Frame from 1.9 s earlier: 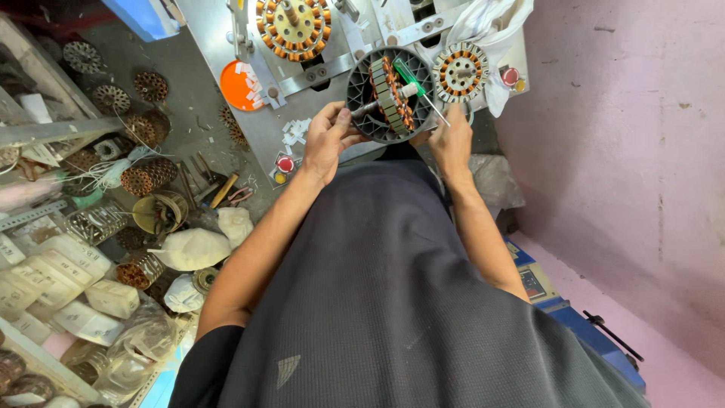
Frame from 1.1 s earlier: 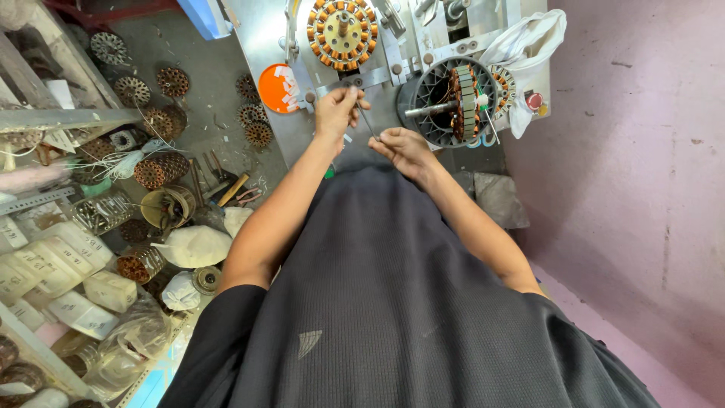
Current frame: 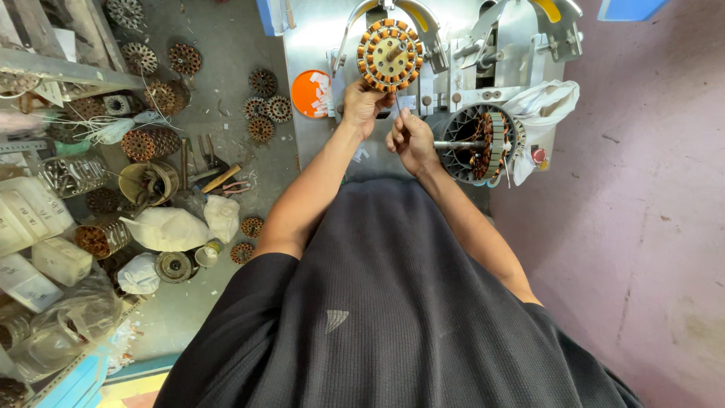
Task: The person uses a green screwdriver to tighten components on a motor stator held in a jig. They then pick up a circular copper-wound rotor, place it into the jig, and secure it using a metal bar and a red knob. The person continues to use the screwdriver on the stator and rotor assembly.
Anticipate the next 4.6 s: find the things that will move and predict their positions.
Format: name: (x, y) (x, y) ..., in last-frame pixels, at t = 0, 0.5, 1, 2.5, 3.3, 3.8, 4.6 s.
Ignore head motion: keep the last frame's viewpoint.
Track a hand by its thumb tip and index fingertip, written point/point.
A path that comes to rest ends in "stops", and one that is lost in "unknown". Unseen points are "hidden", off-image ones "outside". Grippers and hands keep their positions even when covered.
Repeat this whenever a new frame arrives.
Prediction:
metal hex key: (400, 111) (399, 103) (393, 136) (405, 137) stops
orange and yellow copper-wound stator: (390, 56) (390, 56) (390, 56) (539, 62) (506, 77) (526, 61) (526, 61)
white-rimmed copper-wound stator: (519, 136) (519, 136) (519, 136) (525, 129) (605, 166) (555, 120) (403, 58)
left hand: (388, 85)/(388, 79) (388, 90)/(387, 80) (388, 116)/(378, 119) (566, 51)/(541, 48) (514, 84)/(513, 66) (478, 110)/(486, 83) (396, 86)/(393, 81)
right hand: (406, 104)/(398, 124) (395, 116)/(402, 124) (396, 149)/(401, 155) (502, 137)/(512, 128) (591, 190)/(590, 186) (550, 154)/(565, 145) (421, 82)/(412, 67)

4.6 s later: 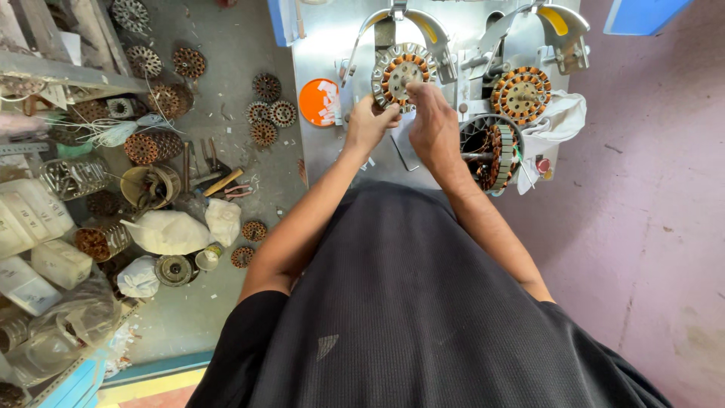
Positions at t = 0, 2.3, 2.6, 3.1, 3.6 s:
white-rimmed copper-wound stator: (403, 77) (403, 55) (416, 60) (411, 68) (410, 63)
left hand: (395, 102)/(393, 97) (400, 84)/(369, 52) (400, 60)/(399, 28) (402, 40)/(402, 37) (399, 45)/(401, 27)
right hand: (420, 101)/(412, 86) (424, 32)/(426, 31) (429, 31)/(434, 32) (422, 27)/(425, 39) (395, 30)/(403, 42)

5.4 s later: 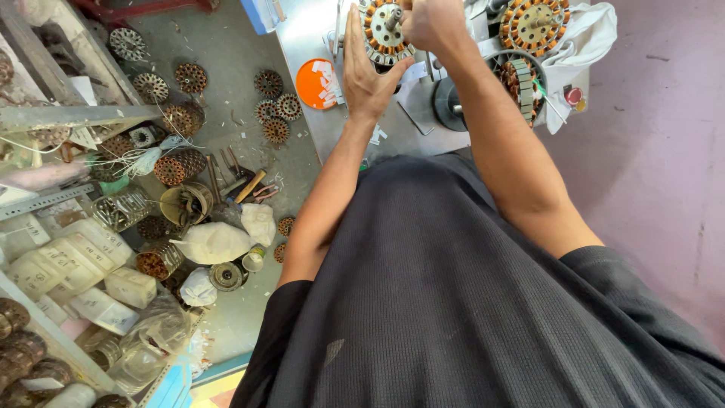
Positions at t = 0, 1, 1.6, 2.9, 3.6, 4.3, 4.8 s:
metal hex key: (412, 120) (405, 122) (404, 87) (407, 82) (406, 85) (403, 81) (400, 86)
left hand: (412, 60)/(353, 10) (397, 122)/(385, 108) (399, 67)/(397, 62) (393, 64)/(388, 51) (390, 68)/(386, 55) (392, 62)/(387, 49) (390, 61)/(387, 53)
right hand: (401, 16)/(407, 13) (410, 134)/(417, 125) (405, 95)/(410, 91) (421, 77)/(410, 93) (413, 93)/(414, 95) (417, 81)/(408, 95) (407, 82)/(399, 94)

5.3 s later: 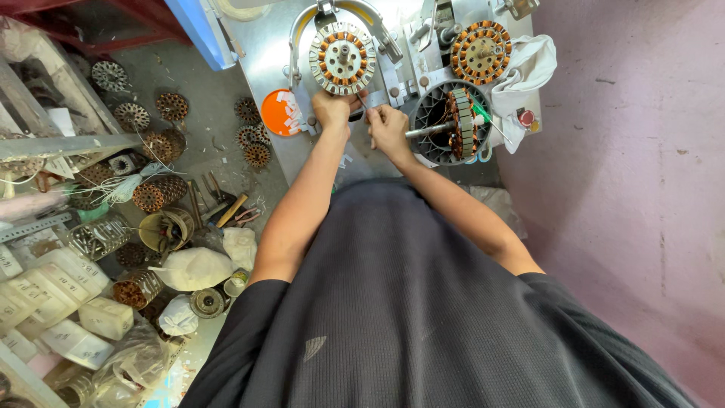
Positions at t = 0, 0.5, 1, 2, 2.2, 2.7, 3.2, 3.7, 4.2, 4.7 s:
metal hex key: (364, 105) (364, 109) (374, 135) stops
left hand: (353, 86)/(351, 78) (351, 85)/(348, 78) (372, 94)/(312, 61) (374, 86)/(322, 54) (375, 85)/(324, 54) (375, 83)/(323, 53) (373, 93)/(320, 62) (328, 183)/(320, 173) (333, 190)/(315, 177) (328, 184)/(312, 183)
right hand: (369, 105)/(367, 117) (367, 100)/(370, 114) (383, 137)/(387, 146) (359, 61)/(354, 53) (356, 64)/(358, 57) (350, 65)/(353, 57) (357, 81)/(368, 55) (362, 116)/(370, 83) (359, 109)/(368, 83) (352, 90)/(362, 66)

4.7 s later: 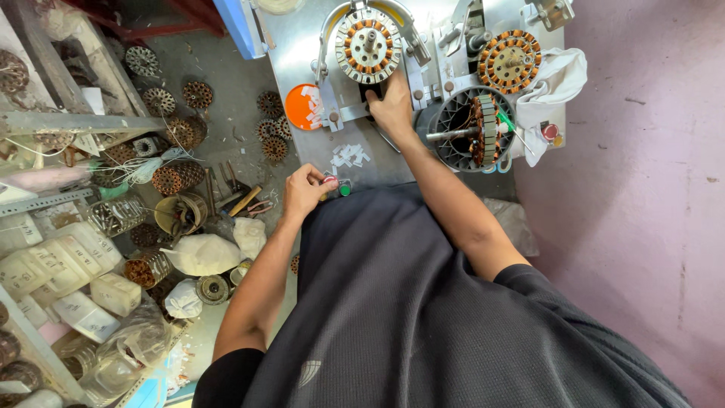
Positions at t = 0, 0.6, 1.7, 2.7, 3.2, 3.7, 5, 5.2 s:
metal hex key: (389, 142) (389, 142) (389, 142) (389, 142) (389, 142) (382, 152) (371, 156) (371, 156)
left hand: (336, 184)/(320, 181) (393, 79)/(359, 31) (388, 79)/(350, 40) (343, 195)/(325, 177) (342, 193)/(322, 180) (362, 130)/(364, 120) (404, 156)/(404, 153) (407, 161)/(409, 156)
right hand: (370, 91)/(383, 68) (370, 65)/(374, 53) (363, 87)/(380, 67) (356, 67)/(342, 81) (387, 146)/(385, 160) (382, 168)/(392, 183) (400, 70)/(400, 69) (362, 75)/(364, 71)

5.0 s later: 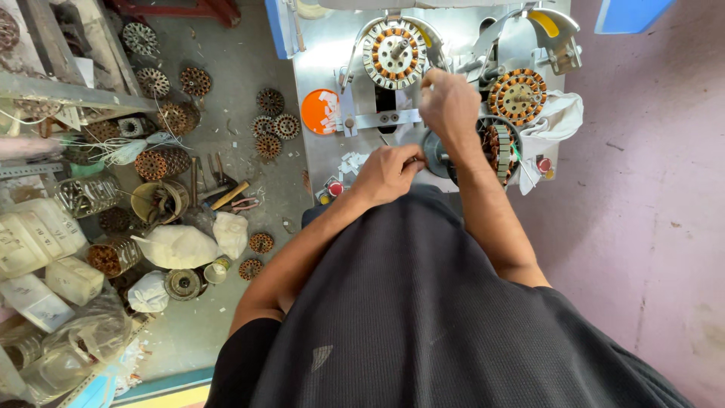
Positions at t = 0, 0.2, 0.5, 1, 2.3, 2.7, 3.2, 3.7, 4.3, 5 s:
metal hex key: (384, 141) (384, 141) (384, 141) (384, 141) (384, 141) (384, 141) (384, 141) (384, 141) (412, 149) (419, 132)
left hand: (422, 163)/(422, 161) (424, 168)/(426, 164) (418, 135)/(420, 132) (419, 144)/(419, 141) (390, 182)/(391, 172) (415, 194)/(408, 198) (397, 189)/(394, 182) (387, 189)/(385, 182) (403, 148)/(396, 138) (406, 91)/(402, 87)
right hand: (423, 83)/(423, 83) (387, 84)/(389, 80) (426, 40)/(425, 37) (393, 70)/(395, 72) (412, 60)/(412, 68) (423, 37)/(421, 47) (442, 56)/(438, 63) (433, 79)/(431, 79) (407, 164)/(414, 164) (409, 127)/(412, 125)

